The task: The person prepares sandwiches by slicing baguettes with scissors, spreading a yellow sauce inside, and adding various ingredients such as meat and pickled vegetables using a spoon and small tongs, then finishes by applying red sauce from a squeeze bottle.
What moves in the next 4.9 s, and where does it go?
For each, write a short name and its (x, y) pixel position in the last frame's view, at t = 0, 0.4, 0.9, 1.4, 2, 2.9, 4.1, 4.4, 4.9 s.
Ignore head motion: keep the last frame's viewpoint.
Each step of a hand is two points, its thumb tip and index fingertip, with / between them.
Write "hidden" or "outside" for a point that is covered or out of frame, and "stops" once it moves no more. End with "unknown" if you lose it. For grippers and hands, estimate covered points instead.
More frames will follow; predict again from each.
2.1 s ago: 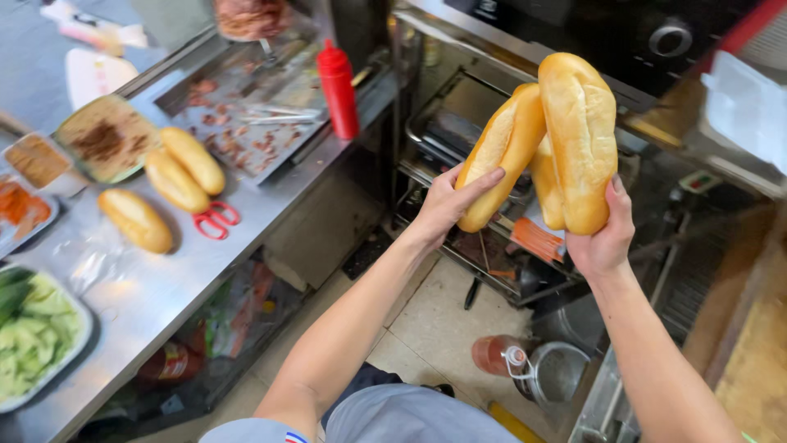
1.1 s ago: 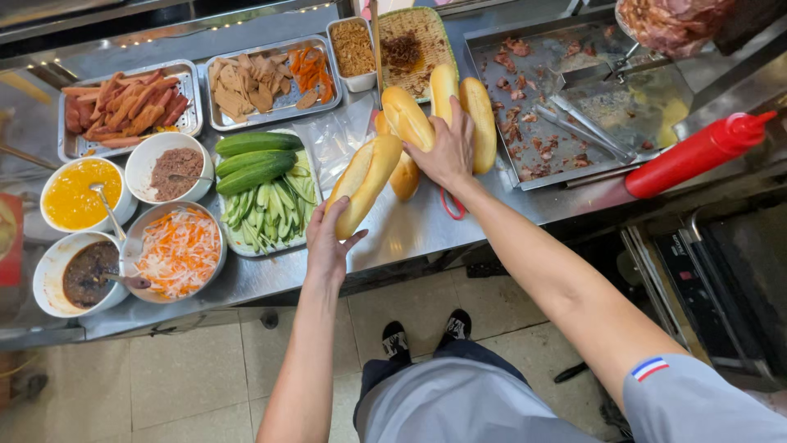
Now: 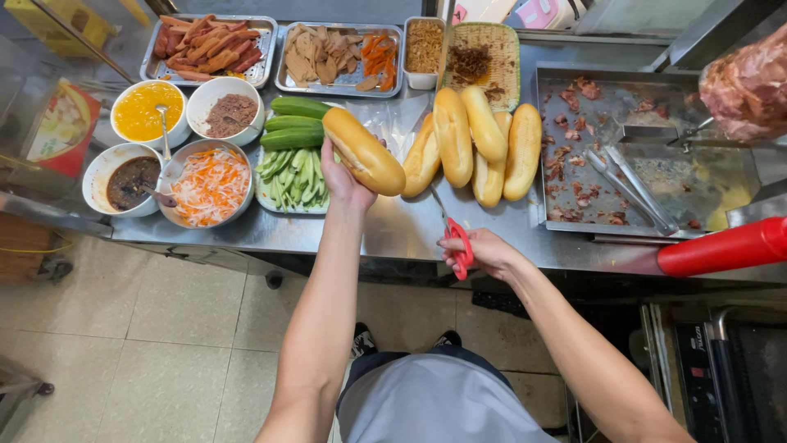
red-handled scissors: (451, 234) (394, 229) (363, 238) (355, 223) (368, 209) (428, 195) (409, 186) (386, 234) (387, 208)
golden baguette roll: (364, 150) (260, 136) (226, 124) (258, 142) (253, 155) (299, 144) (211, 181) stops
golden baguette roll: (453, 135) (453, 135) (453, 135) (453, 135) (453, 135) (453, 135) (375, 130) (352, 99) (374, 116)
left hand: (322, 137)/(358, 127) (302, 114)/(342, 116) (294, 96)/(325, 94) (317, 116)/(337, 103) (336, 129)/(342, 115) (386, 158)/(364, 129) (356, 123)/(383, 125) (328, 90)/(357, 88) (352, 108)/(374, 100)
right hand: (444, 242)/(442, 246) (415, 240)/(399, 237) (391, 244)/(374, 247) (374, 232)/(363, 229) (394, 208)/(372, 218) (435, 198)/(427, 209) (412, 204)/(415, 186) (408, 243)/(388, 245) (401, 215)/(388, 213)

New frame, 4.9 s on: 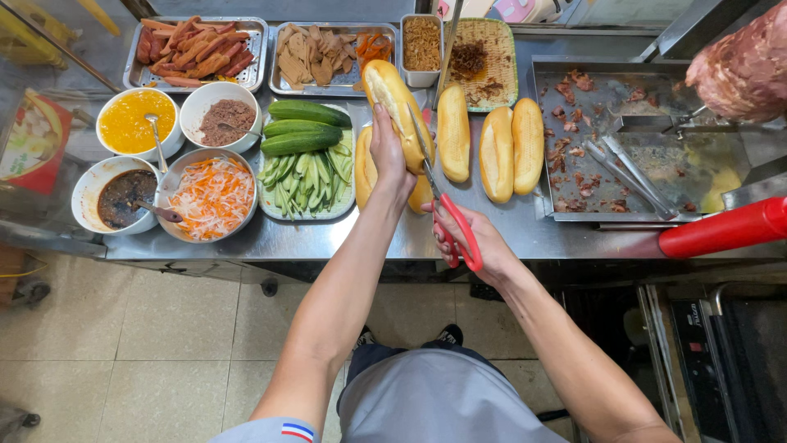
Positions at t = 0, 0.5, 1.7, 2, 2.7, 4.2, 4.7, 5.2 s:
red-handled scissors: (441, 201) (444, 184) (439, 189) (425, 180) (458, 175) (442, 226) (440, 233) (437, 208)
golden baguette roll: (397, 114) (407, 118) (367, 141) (386, 164) (377, 212) stops
golden baguette roll: (421, 191) (421, 191) (421, 191) (421, 191) (425, 144) (370, 113) (367, 108) (397, 124)
left hand: (376, 107)/(396, 98) (389, 113)/(400, 104) (359, 137)/(334, 131) (382, 161)/(358, 163) (421, 142)/(412, 136) (342, 107)/(381, 107) (346, 99)/(365, 95) (371, 111)/(392, 107)
right hand: (441, 209)/(422, 209) (455, 184)/(427, 197) (419, 198)/(443, 190) (410, 198)/(441, 180) (433, 190)/(463, 167) (444, 238)/(424, 228) (444, 236)/(420, 245) (427, 220)/(419, 223)

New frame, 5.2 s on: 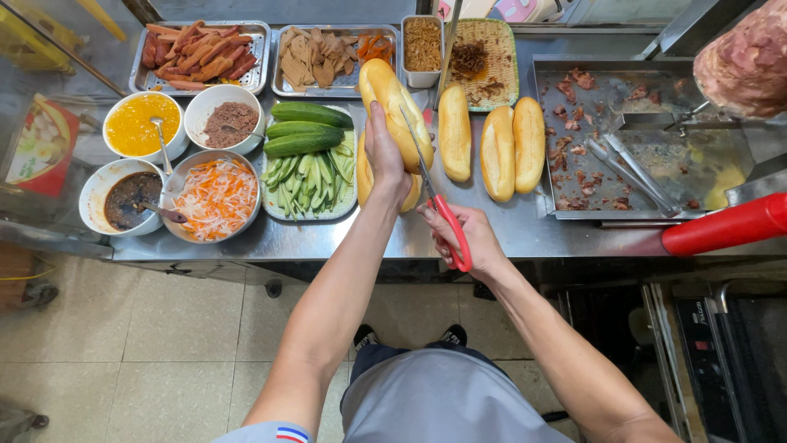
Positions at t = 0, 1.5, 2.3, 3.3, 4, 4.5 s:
red-handled scissors: (437, 201) (438, 174) (468, 183) (470, 168) (448, 219) (440, 196)
golden baguette roll: (454, 133) (454, 133) (454, 133) (435, 130) (370, 97) (396, 114)
golden baguette roll: (395, 116) (401, 119) (378, 150) stops
left hand: (370, 105)/(391, 101) (393, 128)/(382, 104) (375, 141)/(355, 137) (410, 118)/(432, 123) (339, 87)/(362, 82) (366, 105)/(388, 98)
right hand: (427, 212)/(419, 216) (445, 172)/(416, 190) (446, 186)/(469, 179) (467, 174)/(447, 172) (456, 228)/(432, 237) (436, 206)/(423, 211)

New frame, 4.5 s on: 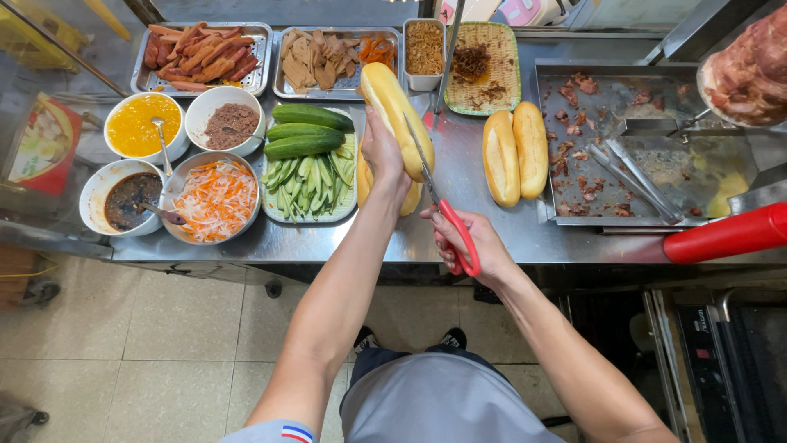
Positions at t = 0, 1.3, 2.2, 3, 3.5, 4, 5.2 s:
red-handled scissors: (440, 204) (460, 169) (507, 178) (574, 126) (465, 221) (453, 218) (449, 185)
golden baguette roll: (397, 121) (428, 137) (448, 137) (436, 165) stops
golden baguette roll: (500, 158) (500, 158) (493, 145) (499, 170) (401, 102) (397, 105) (422, 120)
left hand: (367, 109)/(390, 102) (412, 131)/(403, 113) (456, 175)/(437, 133) (500, 189)/(492, 166) (369, 85)/(404, 85) (368, 86)/(386, 80) (405, 108)/(394, 99)
right hand: (437, 215)/(423, 218) (469, 162)/(441, 182) (485, 187)/(518, 182) (550, 135)/(560, 127) (467, 233)/(447, 235) (454, 225)/(437, 234) (440, 190)/(430, 202)

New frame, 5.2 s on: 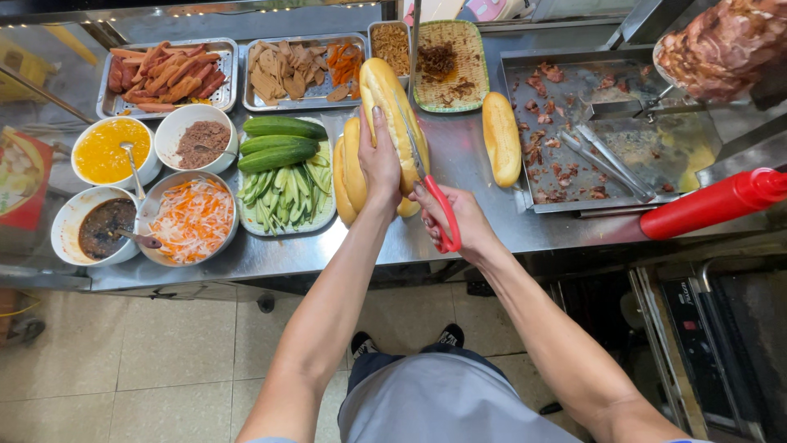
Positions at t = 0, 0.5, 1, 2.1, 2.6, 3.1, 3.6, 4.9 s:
red-handled scissors: (428, 185) (443, 166) (468, 171) (498, 161) (510, 157) (459, 189) (429, 230) (424, 191)
golden baguette roll: (393, 123) (411, 138) (424, 146) (440, 164) stops
golden baguette roll: (500, 138) (500, 138) (500, 138) (489, 137) (453, 144) (379, 120) (351, 110) (388, 125)
left hand: (378, 112)/(367, 103) (408, 135)/(390, 111) (408, 143)/(400, 126) (427, 178)/(429, 175) (454, 174)/(409, 101) (353, 111)/(382, 111) (324, 98)/(345, 95) (365, 119)/(372, 112)
right hand: (419, 190)/(411, 203) (450, 159)/(428, 181) (441, 183)/(462, 170) (490, 171)/(512, 159) (498, 165)/(493, 173) (453, 197)/(439, 194) (432, 237)/(415, 249) (414, 195)/(406, 210)

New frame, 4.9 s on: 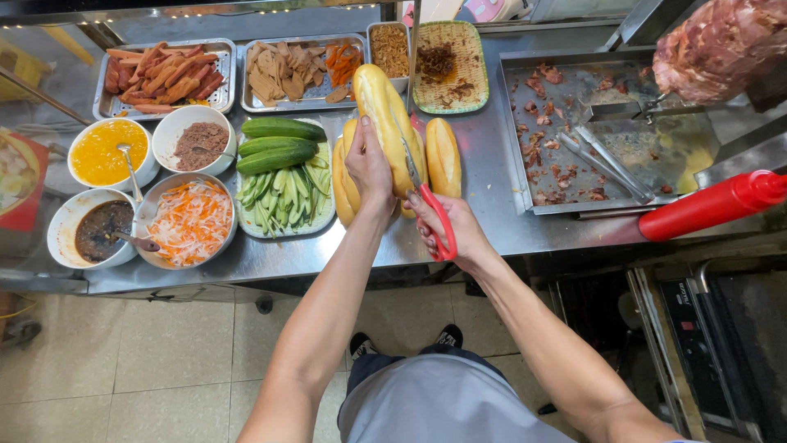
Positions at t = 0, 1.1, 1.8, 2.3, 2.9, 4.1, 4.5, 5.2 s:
red-handled scissors: (424, 194) (482, 194) (489, 209) stops
golden baguette roll: (389, 128) (379, 151) (418, 161) (381, 182) (285, 188) (189, 148) (117, 173) (29, 192)
left hand: (365, 121)/(372, 114) (354, 138)/(371, 139) (420, 179)/(402, 145) (393, 210)/(373, 161) (261, 194)/(256, 155) (202, 188)/(172, 135) (129, 210)/(107, 161) (95, 225)/(27, 193)
right hand: (415, 199)/(407, 213) (461, 206)/(493, 199) (452, 181)/(478, 135) (392, 190)/(418, 117) (314, 188)/(337, 123) (228, 171)/(205, 102) (174, 186)/(149, 120) (94, 211)/(71, 139)

